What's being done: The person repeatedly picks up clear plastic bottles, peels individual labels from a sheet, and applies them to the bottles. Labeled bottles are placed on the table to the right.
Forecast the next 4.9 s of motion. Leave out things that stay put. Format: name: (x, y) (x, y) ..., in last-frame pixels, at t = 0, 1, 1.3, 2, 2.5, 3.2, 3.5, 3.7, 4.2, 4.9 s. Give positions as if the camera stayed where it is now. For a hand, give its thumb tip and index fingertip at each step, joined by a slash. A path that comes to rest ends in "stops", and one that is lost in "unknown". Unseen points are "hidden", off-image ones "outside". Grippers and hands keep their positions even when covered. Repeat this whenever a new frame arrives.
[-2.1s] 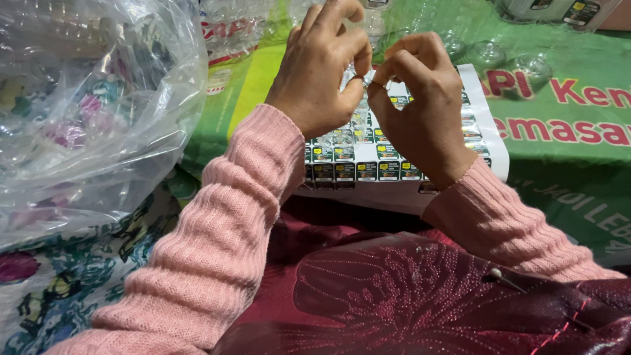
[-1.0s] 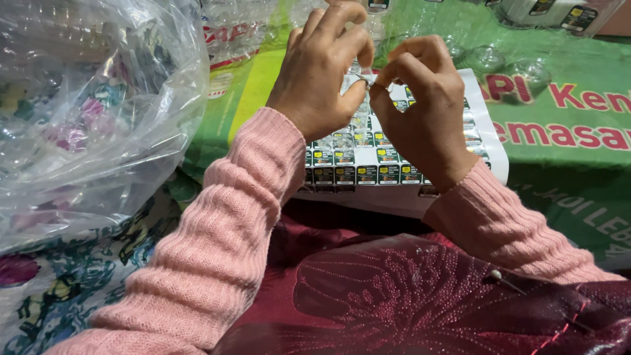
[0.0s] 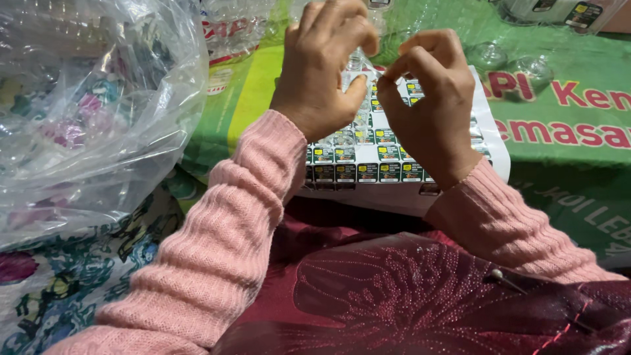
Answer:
clear plastic bottle: (355, 120) (348, 100) (368, 114) (357, 129) (346, 134) (353, 127) stops
small black and yellow label: (377, 72) (421, 56) (405, 71) (400, 69) (396, 73) (369, 97) stops
left hand: (354, 77)/(360, 58) (366, 94)/(324, 66) (380, 109)/(338, 75) (374, 99)/(348, 102) (359, 102)/(336, 93) (340, 81)/(341, 80) (345, 85)/(342, 80) (342, 84)/(344, 81) (338, 78)/(346, 77) (362, 94)/(340, 76)
right hand: (389, 80)/(396, 81) (413, 78)/(419, 66) (403, 86)/(396, 74) (388, 106)/(396, 80) (405, 95)/(403, 88) (388, 114)/(381, 108) (387, 111)/(379, 109) stops

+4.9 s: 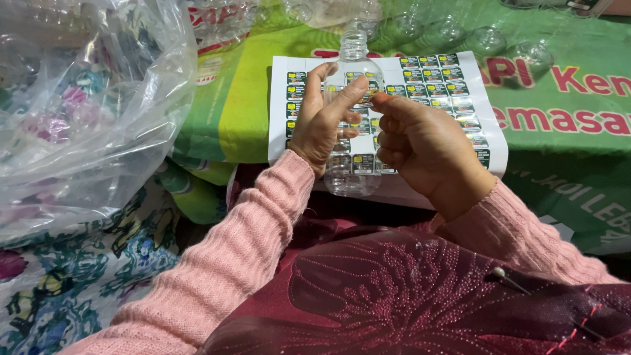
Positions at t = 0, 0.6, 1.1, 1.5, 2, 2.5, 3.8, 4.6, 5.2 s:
clear plastic bottle: (354, 118) (354, 117) (343, 100) (341, 101) (352, 112) (350, 113) (419, 54) (333, 24) (322, 18)
small black and yellow label: (365, 92) (366, 93) (366, 90) (363, 88) (366, 80) (359, 80) (433, 30) (335, 13) outside
left hand: (360, 84)/(337, 67) (339, 70)/(334, 65) (343, 68)/(323, 43) (340, 65)/(319, 43) (339, 53)/(338, 63) (332, 54)/(334, 67) (346, 107)/(331, 94) (314, 72)/(292, 40) (340, 45)/(301, 22)
right hand: (387, 99)/(376, 103) (386, 100)/(377, 104) (395, 94)/(386, 104) (399, 97)/(382, 106) (379, 96)/(368, 74) (386, 102)/(366, 95) (382, 65)/(432, 31) (313, 64)/(362, 14) (331, 57)/(362, 26)

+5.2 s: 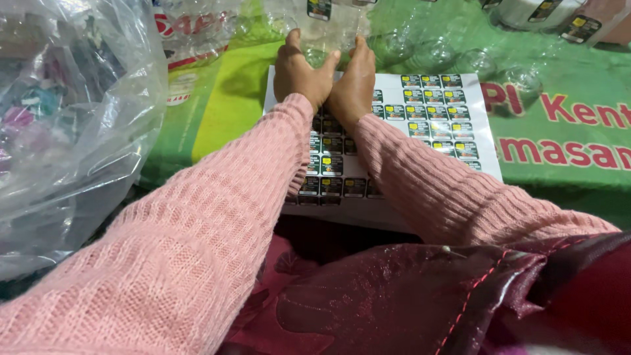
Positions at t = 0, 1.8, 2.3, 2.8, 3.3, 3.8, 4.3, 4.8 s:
clear plastic bottle: hidden hidden hidden (267, 24) (329, 138) (349, 150) (340, 151) (353, 126)
white sheet of labels: (380, 144) (380, 144) (380, 144) (380, 144) (380, 144) (380, 144) (383, 153) (363, 167)
small black and yellow label: (318, 8) hidden outside outside outside outside hidden hidden
right hand: (327, 67)/(360, 37) (324, 61)/(348, 36) (340, 68)/(351, 49) (346, 72)/(353, 62) (350, 110)/(341, 98) (362, 117)/(359, 127) (387, 139)/(400, 111) (367, 181)/(376, 157)

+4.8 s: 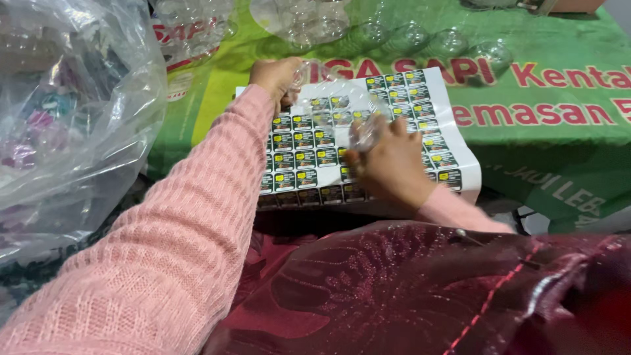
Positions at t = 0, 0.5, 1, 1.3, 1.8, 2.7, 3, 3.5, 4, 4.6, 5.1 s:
clear plastic bottle: (337, 104) (352, 86) (350, 113) (344, 125) (351, 137) (326, 145) (326, 145) (326, 145) (322, 128) (318, 108) (270, 96)
white sheet of labels: (350, 143) (351, 130) stops
left hand: (299, 58)/(297, 71) (296, 48)/(298, 66) (307, 64)/(302, 76) (318, 66)/(309, 76) (348, 59)/(330, 53) (375, 92)/(393, 77) (375, 92)/(394, 76) (381, 97)/(390, 77) (405, 62)/(400, 53) (351, 2)/(338, 11) (280, 78)/(252, 54)
right hand: (354, 154)/(361, 131) (386, 177)/(377, 118) (378, 192)/(375, 134) (412, 138)/(402, 118) (356, 105)/(351, 98) (347, 121)/(351, 101) (347, 121)/(351, 104) (349, 125)/(351, 107) (332, 118)/(352, 92) (327, 95)/(348, 89) (373, 98)/(379, 89)

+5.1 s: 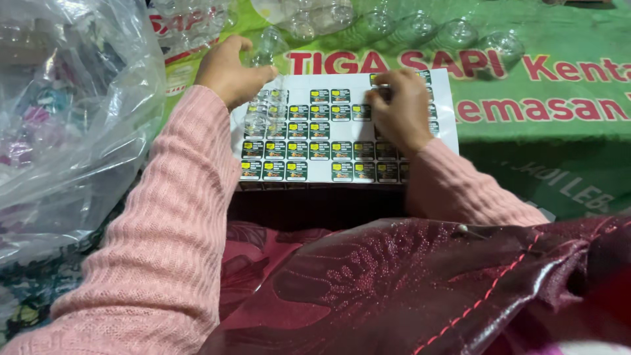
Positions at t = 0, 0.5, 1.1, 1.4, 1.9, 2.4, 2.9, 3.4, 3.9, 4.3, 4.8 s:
left hand: (274, 71)/(245, 45) (285, 84)/(231, 40) (387, 72)/(387, 67) (380, 78)/(386, 67) (387, 81)/(387, 67) (389, 79)/(387, 71) (389, 79)/(391, 67) (389, 78)/(392, 69) (390, 79)/(392, 70) (390, 78)/(391, 68) (389, 78)/(390, 63)
right hand: (370, 91)/(376, 81) (395, 93)/(400, 88) (410, 84)/(430, 69) (412, 84)/(424, 71) (411, 82)/(408, 69) stops

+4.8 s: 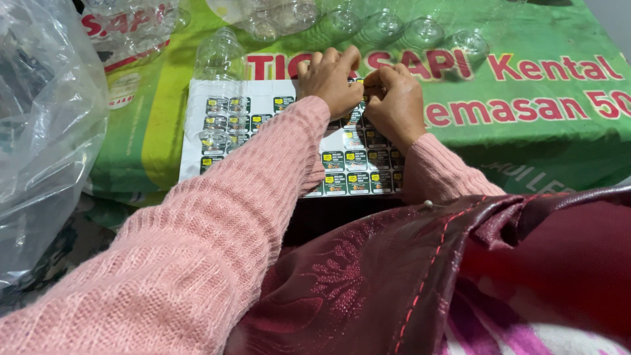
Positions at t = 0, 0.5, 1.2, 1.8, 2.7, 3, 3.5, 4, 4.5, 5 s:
small black and yellow label: (359, 82) (359, 82) (359, 82) hidden hidden (348, 81) (319, 118) (299, 142) (309, 143) (305, 159)
left hand: (352, 86)/(353, 71) (352, 87)/(351, 80) (342, 88)/(354, 77) (344, 88)/(349, 82) (339, 88)/(352, 84) (337, 72)/(347, 70) (312, 121)/(314, 80) (295, 147)/(291, 94) (301, 141)/(300, 105) (271, 121)/(270, 94)
right hand: (375, 93)/(370, 82) (373, 92)/(369, 82) (374, 92)/(368, 81) (373, 92)/(369, 82) (373, 94)/(369, 87) (372, 94)/(367, 88) (370, 94)/(365, 87) (336, 111)/(331, 112) (314, 147)/(316, 151) (316, 154)/(315, 157)

